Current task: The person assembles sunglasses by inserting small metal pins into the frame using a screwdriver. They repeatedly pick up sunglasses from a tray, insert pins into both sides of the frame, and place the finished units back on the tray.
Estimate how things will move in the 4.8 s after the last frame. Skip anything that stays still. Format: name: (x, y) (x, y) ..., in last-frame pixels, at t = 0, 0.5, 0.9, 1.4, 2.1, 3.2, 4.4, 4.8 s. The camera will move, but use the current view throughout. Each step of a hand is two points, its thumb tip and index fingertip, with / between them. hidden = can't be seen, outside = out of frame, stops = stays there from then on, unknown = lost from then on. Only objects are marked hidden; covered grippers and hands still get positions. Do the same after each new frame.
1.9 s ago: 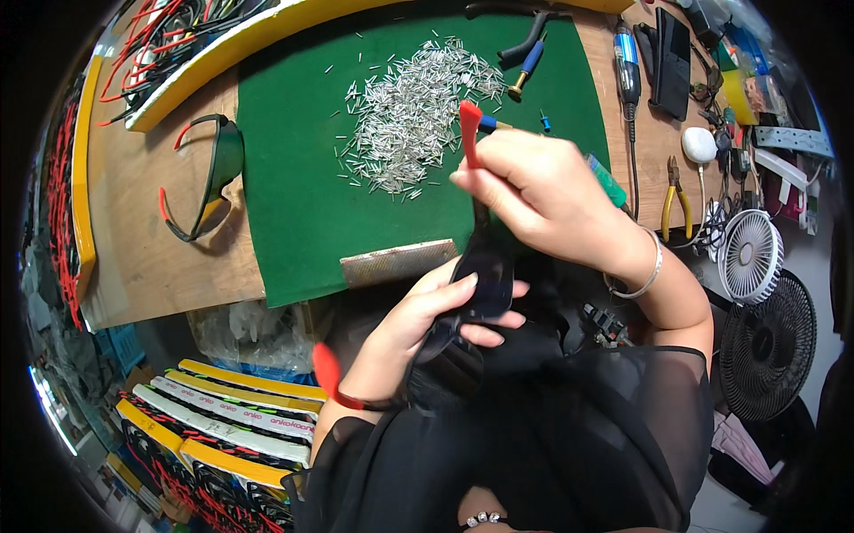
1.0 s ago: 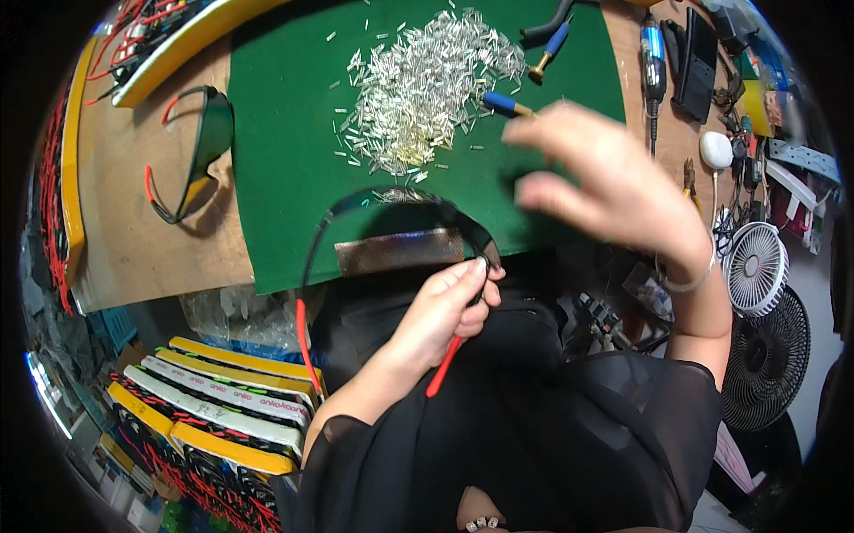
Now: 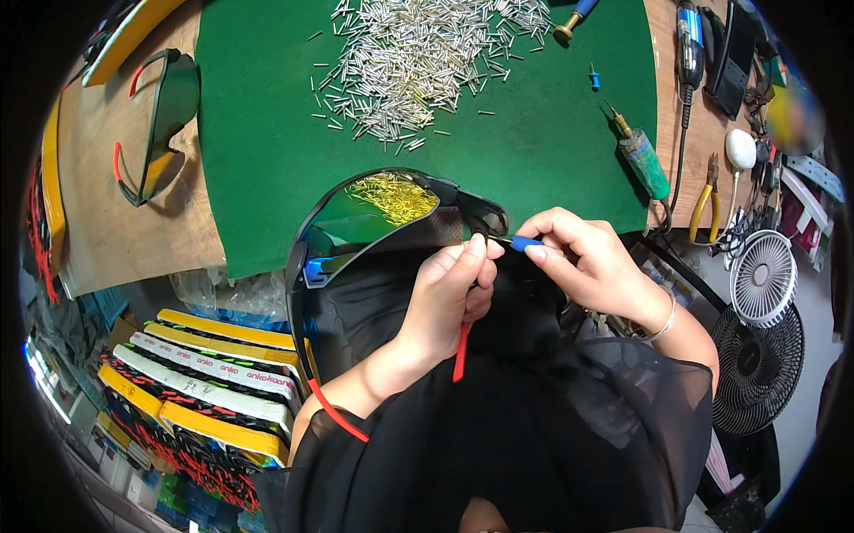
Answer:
black sunglasses with red temple tips: (380, 213) (383, 217) (380, 219) (389, 248) (347, 183) (399, 134) (139, 225) (139, 225)
black sunglasses with red temple tips: (166, 123) (166, 123) (166, 123) (166, 123) (166, 123) (166, 123) (323, 160) (381, 168)
blue and brass screwdriver: (531, 247) (538, 247) (510, 238) (506, 233) (572, 255) hidden (398, 261) (642, 209)
left hand: (475, 235)/(496, 254) (476, 236)/(497, 254) (475, 236)/(498, 262) (484, 239)/(502, 274) (467, 241)/(492, 245) (397, 207)/(339, 117) (258, 186)/(237, 140) (371, 166)/(359, 128)
right hand: (533, 255)/(529, 240) (533, 251)/(535, 236) (532, 254)/(543, 257) (533, 259)/(533, 243) (581, 260)/(581, 232) (409, 194)/(405, 191) (444, 191)/(411, 163) (537, 205)/(539, 138)

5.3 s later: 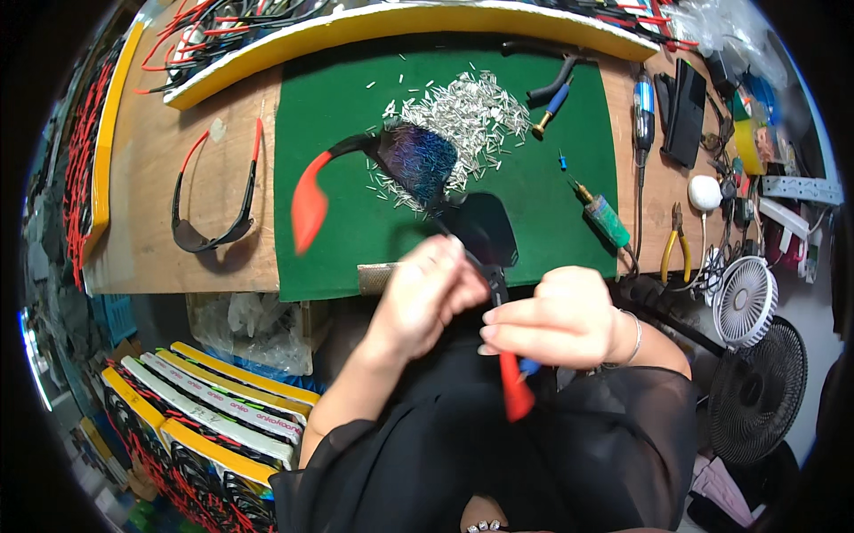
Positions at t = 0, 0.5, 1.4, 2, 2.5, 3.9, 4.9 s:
black sunglasses with red temple tips: (443, 200) (414, 273) (411, 282) (411, 285) (405, 296) (431, 284) (427, 279)
blue and brass screwdriver: (530, 365) (548, 316) (520, 284) (510, 283) (506, 284) (524, 283) (525, 285)
left hand: (453, 250)/(465, 260) (481, 295)/(500, 303) (478, 288)/(497, 301) (478, 285)/(495, 306) stops
right hand: (502, 341)/(494, 329) (537, 329)/(532, 294) (526, 291)/(519, 276) (511, 287)/(519, 290) (519, 300)/(523, 284) (520, 282)/(534, 281) (519, 285)/(535, 279)

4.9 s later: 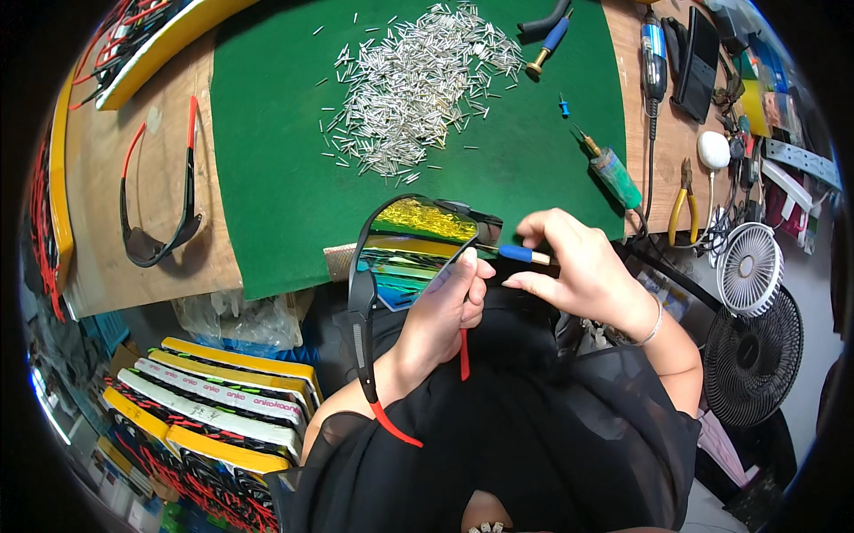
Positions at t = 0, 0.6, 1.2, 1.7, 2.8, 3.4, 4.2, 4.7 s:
black sunglasses with red temple tips: (407, 251) (412, 248) (403, 243) (401, 242) (400, 236) (404, 237) (392, 234) (408, 238)
right hand: (517, 256)/(534, 246) (518, 264)/(538, 252) (516, 264)/(538, 252) (517, 268)/(535, 248) (520, 270)/(539, 247) (522, 269)/(535, 245) (517, 271)/(533, 239) (522, 276)/(535, 243)

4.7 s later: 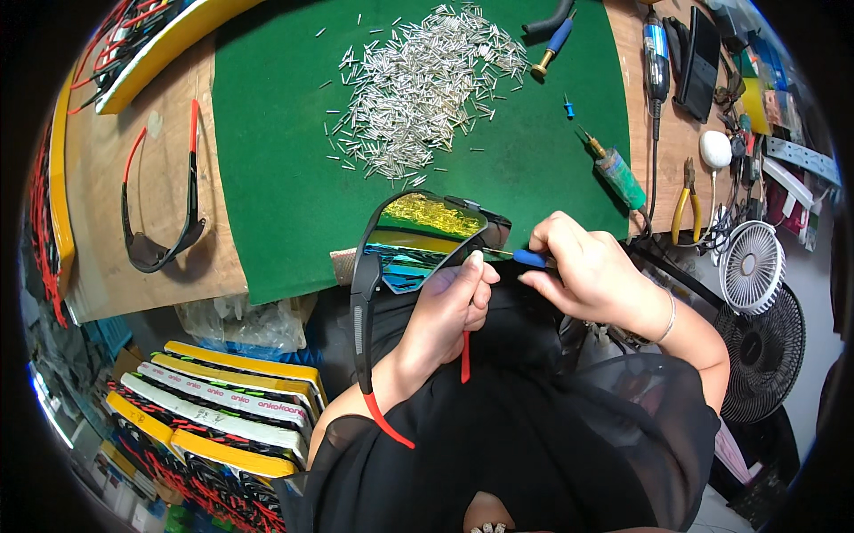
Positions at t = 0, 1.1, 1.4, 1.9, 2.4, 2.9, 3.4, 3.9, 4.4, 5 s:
black sunglasses with red temple tips: (414, 240) (408, 233) (390, 260) (418, 319) (360, 279) (391, 288) (316, 272) (429, 233) (546, 272) (483, 278)
blue and brass screwdriver: (531, 259) (531, 258) (573, 242) (525, 105) stops
yellow-handled pliers: (687, 199) (687, 199) (687, 199) (687, 199) (672, 231) (514, 287) (525, 293) (688, 194) stops
left hand: (471, 251)/(490, 278) (471, 252)/(492, 277) (479, 268)/(495, 263) (469, 262)/(477, 293) (437, 225)/(457, 236) (419, 245)/(452, 245) (360, 224)/(389, 230) (461, 230)/(475, 242) (475, 274)/(490, 264) (465, 276)/(476, 265)
right hand: (528, 278)/(541, 245) (526, 271)/(542, 243) (569, 250)/(574, 224) (627, 161)/(646, 141) (653, 247)/(663, 243) (514, 307)/(506, 266) (531, 319)/(521, 286) (681, 203)/(701, 191) (519, 256)/(509, 227) (502, 244)/(499, 228)

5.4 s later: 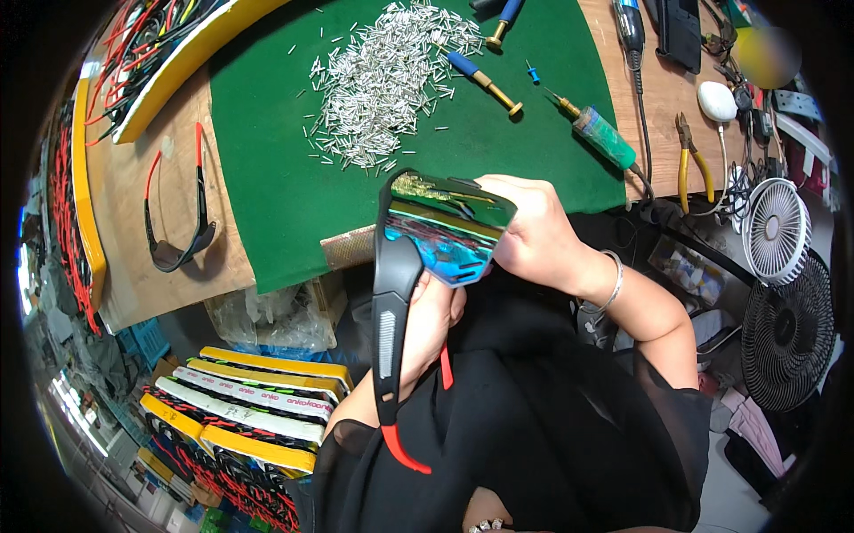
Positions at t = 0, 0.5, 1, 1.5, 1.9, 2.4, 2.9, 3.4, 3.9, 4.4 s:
black sunglasses with red temple tips: (440, 229) (336, 240) (345, 229) (344, 235) (343, 216) (330, 171) (342, 166) (347, 166) (355, 164) (363, 162)
green-handled pin tool: (600, 135) (584, 121) (483, 134) (510, 116) (503, 106) (478, 236) (474, 235) (474, 229) (468, 228) (505, 186)
left hand: (447, 249)/(468, 251) (401, 235)/(434, 248) (401, 228)/(433, 232) (399, 230)/(418, 244) (401, 223)/(422, 237) (391, 212)/(423, 229) (395, 208)/(422, 234) (395, 210)/(427, 235) (398, 210)/(421, 237) (396, 212)/(419, 241)
right hand: (461, 213)/(465, 211) (581, 145)/(596, 101) (507, 162)/(493, 114) (497, 144)/(479, 103) (492, 134)/(471, 95) (491, 246)/(444, 227) (483, 245)/(443, 221) (486, 242)/(443, 219) (474, 241)/(436, 215) (462, 244)/(428, 213)

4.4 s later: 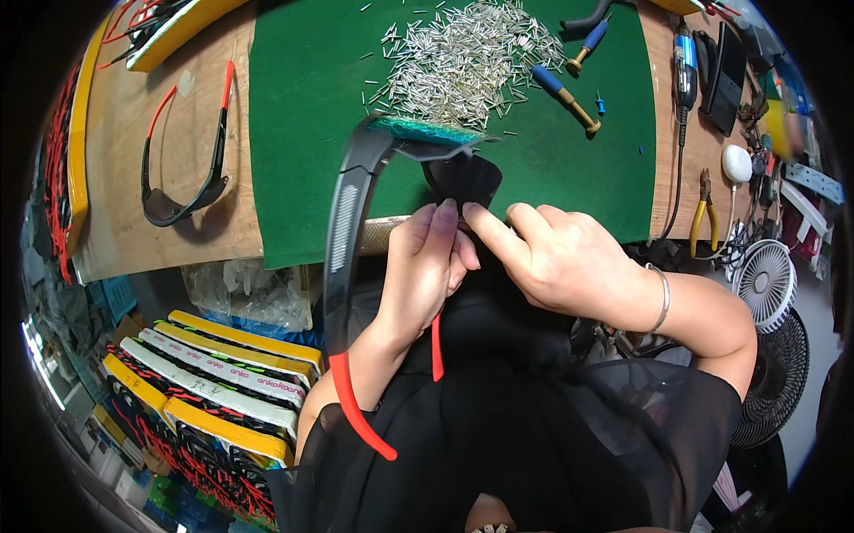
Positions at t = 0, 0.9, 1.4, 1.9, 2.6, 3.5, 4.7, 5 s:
black sunglasses with red temple tips: (420, 144) (446, 139) (497, 212) (451, 256) (473, 309) (460, 325) (471, 329) (467, 325)
blue and brass screwdriver: (564, 97) (564, 97) (564, 97) (564, 97) (564, 97) (554, 246) (542, 244) (535, 240)
green-handled pin tool: (558, 203) (612, 154) (636, 176) stops
left hand: (445, 204)/(462, 238) (475, 207)/(493, 228) (496, 257)/(503, 229) (432, 183)/(435, 153) (480, 222)/(501, 214) (494, 241)/(517, 261) (501, 236)/(527, 260) (499, 239)/(528, 261)
right hand: (508, 250)/(484, 212) (615, 179)/(627, 132) (525, 211)/(513, 185) (476, 277)/(472, 257) (493, 180)/(485, 162) (561, 243)/(541, 225) (550, 258)/(535, 228) (545, 252)/(556, 242)

